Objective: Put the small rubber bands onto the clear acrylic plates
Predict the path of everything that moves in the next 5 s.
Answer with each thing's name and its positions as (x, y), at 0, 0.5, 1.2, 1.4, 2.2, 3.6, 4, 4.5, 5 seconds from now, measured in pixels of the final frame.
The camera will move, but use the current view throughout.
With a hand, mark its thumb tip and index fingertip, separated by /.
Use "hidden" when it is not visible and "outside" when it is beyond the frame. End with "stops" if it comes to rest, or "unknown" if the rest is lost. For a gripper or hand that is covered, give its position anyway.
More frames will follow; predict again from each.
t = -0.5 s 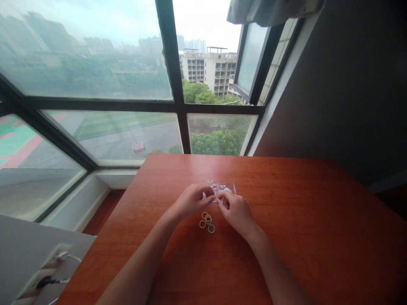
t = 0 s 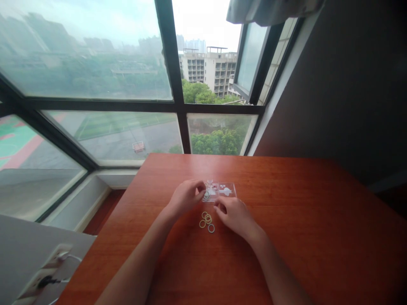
pale blue rubber band: (211, 228) (214, 227) (216, 220) (216, 207) hidden hidden hidden hidden hidden
yellow rubber band: (208, 218) (208, 218) (208, 218) (208, 218) hidden hidden (212, 210) (219, 194) hidden
left hand: (203, 192)/(204, 194) (203, 192)/(204, 194) (207, 196)/(209, 199) (211, 199)/(212, 201) (204, 194)/(204, 198) (207, 192)/(210, 191) (208, 191)/(211, 192) (215, 196)/(217, 199) (211, 195)/(213, 197)
right hand: (218, 207)/(216, 209) (216, 224)/(216, 226) (220, 218)/(218, 220) (219, 207)/(218, 207) (209, 217)/(212, 217) (211, 217)/(212, 218) (215, 208)/(215, 210) (222, 195)/(222, 197) (219, 203)/(217, 203)

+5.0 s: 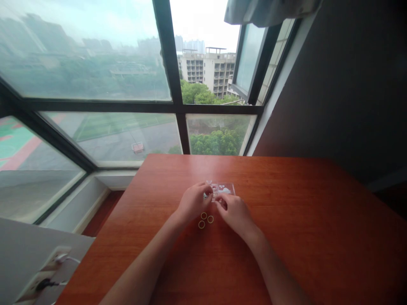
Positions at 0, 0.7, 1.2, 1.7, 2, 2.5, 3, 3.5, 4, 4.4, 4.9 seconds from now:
yellow rubber band: (211, 219) (212, 214) (216, 196) hidden hidden hidden hidden hidden hidden hidden hidden
yellow rubber band: (203, 216) (203, 216) (203, 216) (203, 216) (212, 220) (215, 200) (214, 198) hidden hidden hidden hidden
yellow rubber band: (202, 225) (202, 225) (202, 225) (202, 225) (202, 225) (202, 225) (202, 225) (205, 225) (218, 197) hidden hidden
right hand: (218, 203)/(216, 203) (215, 211)/(215, 213) (219, 198)/(219, 199) (210, 215)/(207, 217) (214, 219)/(213, 219) (218, 203)/(217, 204) (210, 214)/(210, 216) (209, 222)/(207, 223) (222, 197)/(221, 198) (225, 195)/(224, 195) (227, 195)/(225, 194)

